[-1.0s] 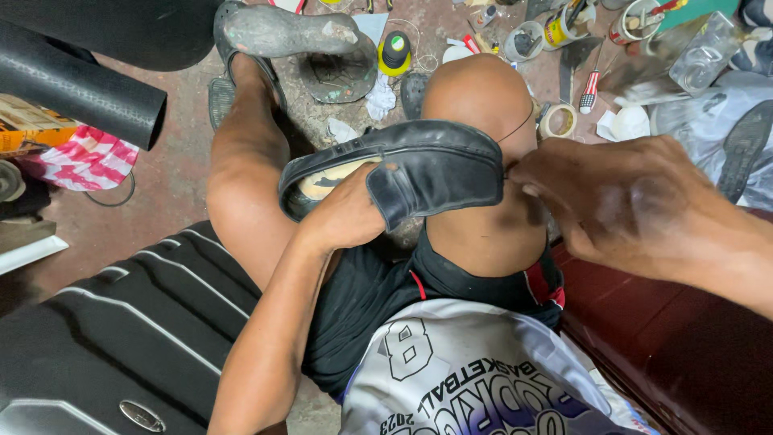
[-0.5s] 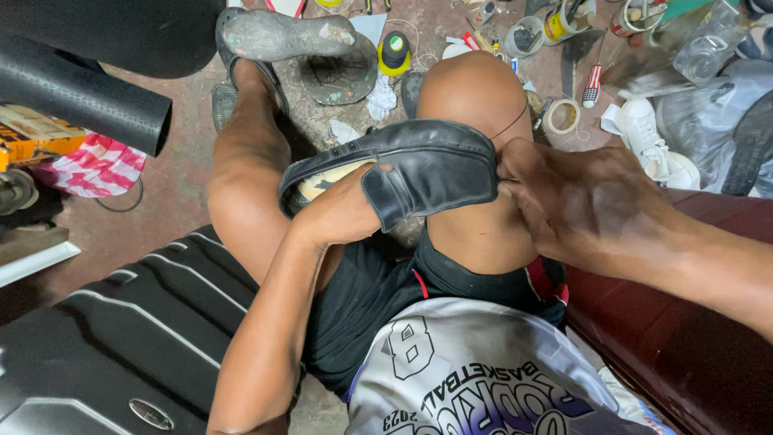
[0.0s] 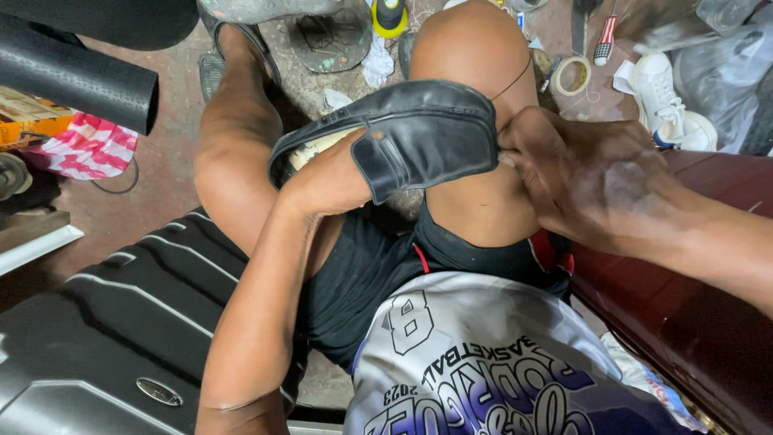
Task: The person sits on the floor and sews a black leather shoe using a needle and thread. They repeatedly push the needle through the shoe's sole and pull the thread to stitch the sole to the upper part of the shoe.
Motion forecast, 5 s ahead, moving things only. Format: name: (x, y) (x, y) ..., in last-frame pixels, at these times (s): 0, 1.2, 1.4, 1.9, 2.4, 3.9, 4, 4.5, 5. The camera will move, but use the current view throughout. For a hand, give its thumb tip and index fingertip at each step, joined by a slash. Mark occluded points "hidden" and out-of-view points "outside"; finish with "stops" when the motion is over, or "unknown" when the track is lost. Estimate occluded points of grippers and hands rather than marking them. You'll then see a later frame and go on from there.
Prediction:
black leather loafer: (389, 138) (401, 140) (401, 140) (401, 140) (401, 140) (401, 140) (401, 140) (418, 142) (404, 133)
wooden-handled stitching awl: hidden (605, 133) (618, 142) (562, 92) hidden (600, 177) (611, 182) (584, 142) (570, 111)
black sewing thread: (513, 81) (529, 158) (547, 167) (507, 99) (477, 136) (577, 173) (584, 182) hidden hidden
left hand: (392, 165)/(396, 158) (392, 186)/(376, 157) (543, 188)/(546, 158) (481, 151)/(470, 114) (464, 150)/(468, 97) (582, 201)/(553, 63) (592, 203)/(567, 67) (399, 232)/(368, 186) (351, 205)/(350, 197)
right hand: (527, 159)/(536, 136) (580, 163)/(640, 125) (577, 180)/(650, 142) (535, 101)/(539, 80) (664, 30)/outside (618, 181)/(602, 126) (603, 194)/(589, 134) (539, 181)/(556, 88) (523, 141)/(544, 60)

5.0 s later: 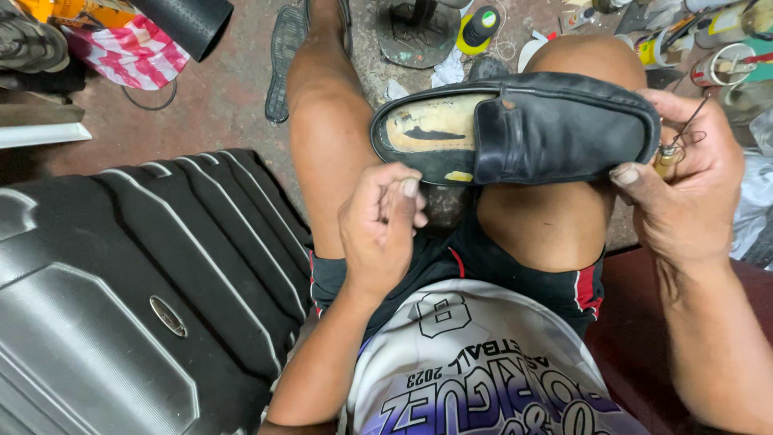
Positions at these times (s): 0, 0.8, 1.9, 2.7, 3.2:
black leather loafer: (513, 129) (502, 141) (521, 140) (522, 139) (498, 136)
wooden-handled stitching awl: (669, 152) (655, 175) (668, 177) (668, 177) hidden
black sewing thread: hidden (324, 172) (359, 169) (337, 194) (339, 185)
left hand: (418, 190)/(419, 182) (227, 153)/(224, 199) (374, 180)/(358, 162) (447, 193)/(445, 167) (449, 172)/(432, 173)
right hand: (620, 167)/(650, 103) (585, 178)/(622, 131) (598, 190)/(646, 135) (600, 186)/(650, 134) (571, 223)/(626, 130)

